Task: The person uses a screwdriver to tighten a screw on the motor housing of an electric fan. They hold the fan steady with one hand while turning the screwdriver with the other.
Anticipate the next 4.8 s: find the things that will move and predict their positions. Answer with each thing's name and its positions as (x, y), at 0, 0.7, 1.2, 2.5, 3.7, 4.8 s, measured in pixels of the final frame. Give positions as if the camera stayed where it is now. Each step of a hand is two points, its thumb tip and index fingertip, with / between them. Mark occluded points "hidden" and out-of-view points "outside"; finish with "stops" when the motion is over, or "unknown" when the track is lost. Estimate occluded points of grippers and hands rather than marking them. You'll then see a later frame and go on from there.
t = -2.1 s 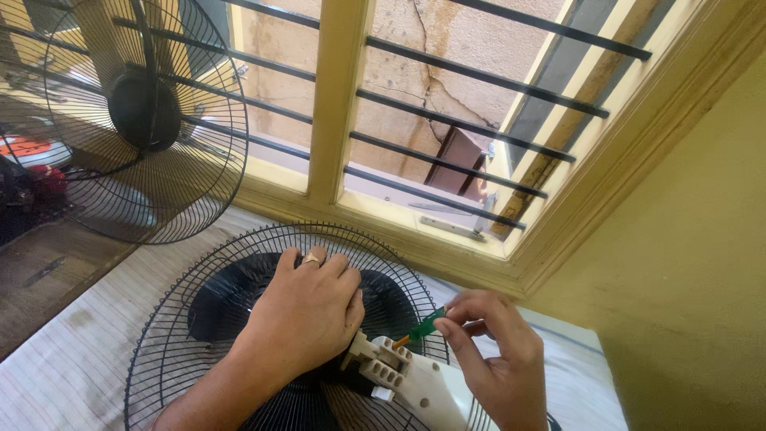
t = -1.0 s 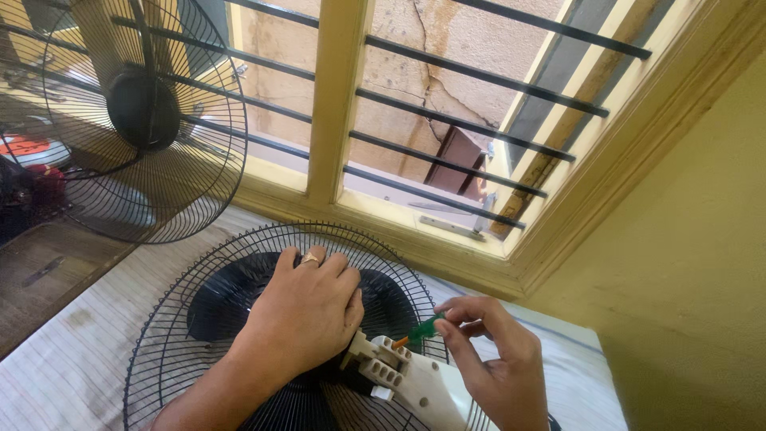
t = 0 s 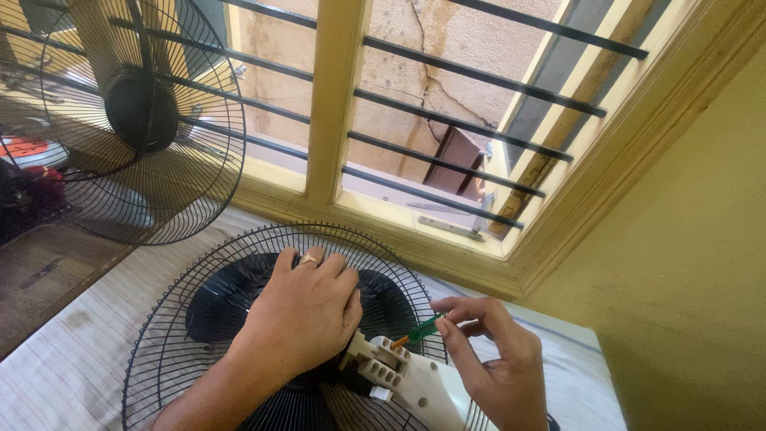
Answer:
right hand: (443, 326)/(450, 320) (436, 327)/(450, 319) (437, 326)/(447, 318) (441, 320)/(449, 305) (433, 323)/(449, 312) (433, 324)/(447, 316)

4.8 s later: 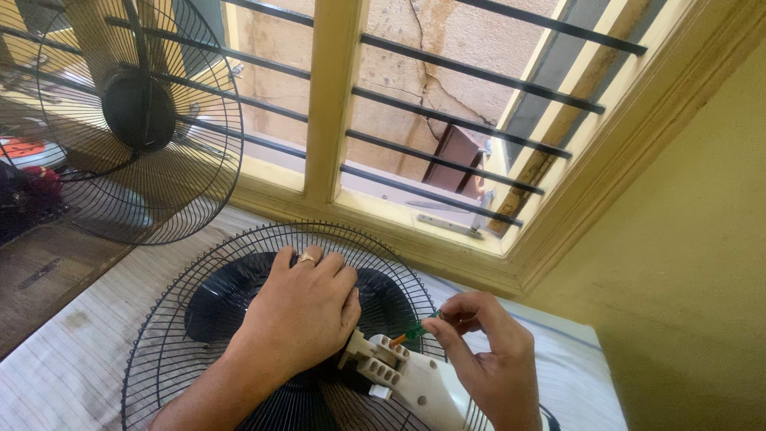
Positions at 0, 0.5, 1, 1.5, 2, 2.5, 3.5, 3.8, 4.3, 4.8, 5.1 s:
right hand: (429, 322)/(443, 314) (426, 323)/(442, 313) (423, 325)/(436, 317) (425, 328)/(431, 317) (433, 329)/(425, 309) (425, 328)/(432, 309) (437, 316)/(430, 291) (426, 325)/(431, 300) (431, 329)/(437, 310) stops

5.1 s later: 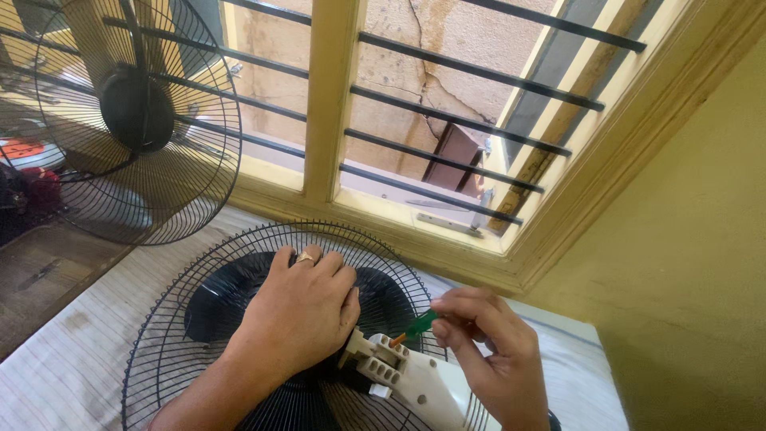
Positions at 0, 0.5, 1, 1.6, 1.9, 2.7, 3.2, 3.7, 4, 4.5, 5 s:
green-handled screwdriver: (416, 327) (416, 327) (417, 326) (418, 325) (418, 325) (417, 330) (442, 326) (425, 325) stops
right hand: (439, 329)/(440, 306) (448, 330)/(436, 309) (439, 326)/(437, 302) (443, 323)/(438, 303) (441, 321)/(440, 297) (432, 327)/(440, 307) (467, 321)/(467, 293) (437, 323)/(446, 293) (442, 313)/(437, 287) (448, 317)/(439, 290) (437, 316)/(445, 293)

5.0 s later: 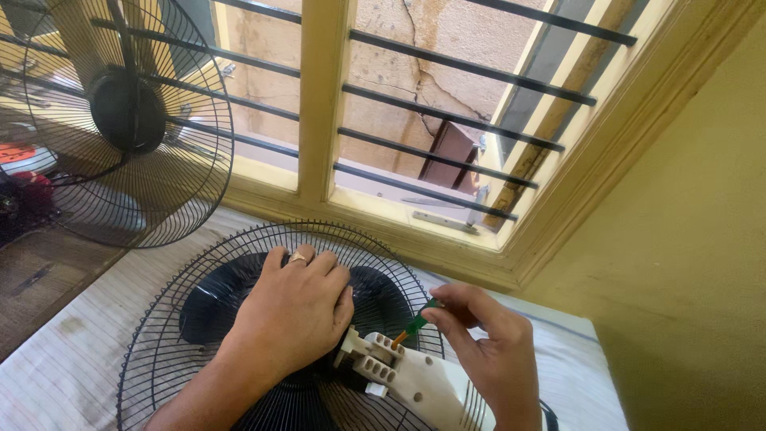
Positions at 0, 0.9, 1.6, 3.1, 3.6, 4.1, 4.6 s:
right hand: (429, 315)/(436, 291) (445, 324)/(434, 302) (435, 325)/(434, 307) (436, 326)/(434, 300) (438, 326)/(433, 300) (433, 322)/(435, 301) (435, 325)/(439, 303)

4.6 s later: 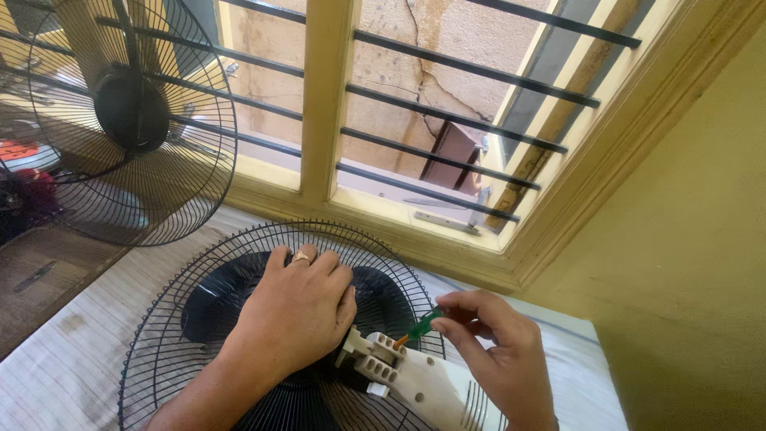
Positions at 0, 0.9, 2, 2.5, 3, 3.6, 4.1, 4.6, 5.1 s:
right hand: (438, 325)/(442, 303) (438, 324)/(436, 299) (431, 322)/(429, 292) (421, 327)/(422, 300) (416, 327)/(420, 300) stops

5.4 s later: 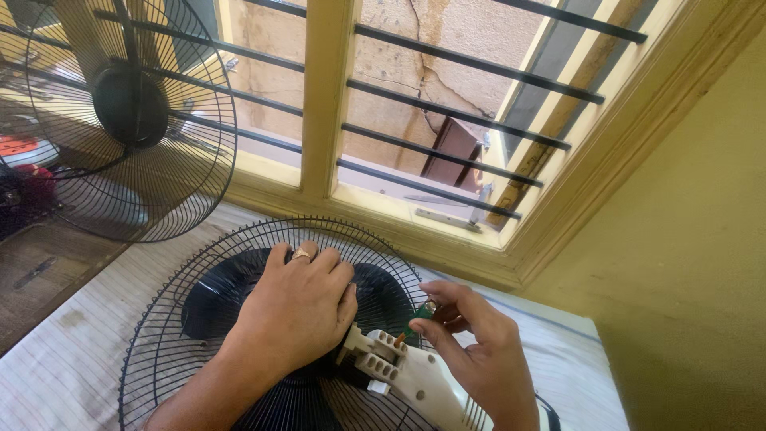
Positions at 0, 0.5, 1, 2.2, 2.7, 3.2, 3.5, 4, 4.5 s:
right hand: (415, 327)/(424, 288) (424, 318)/(423, 290) (422, 317)/(433, 291) (435, 309)/(441, 302) (435, 310)/(438, 305) (426, 310)/(444, 306) (427, 316)/(437, 308) (429, 313)/(439, 302) (437, 309)/(444, 305)

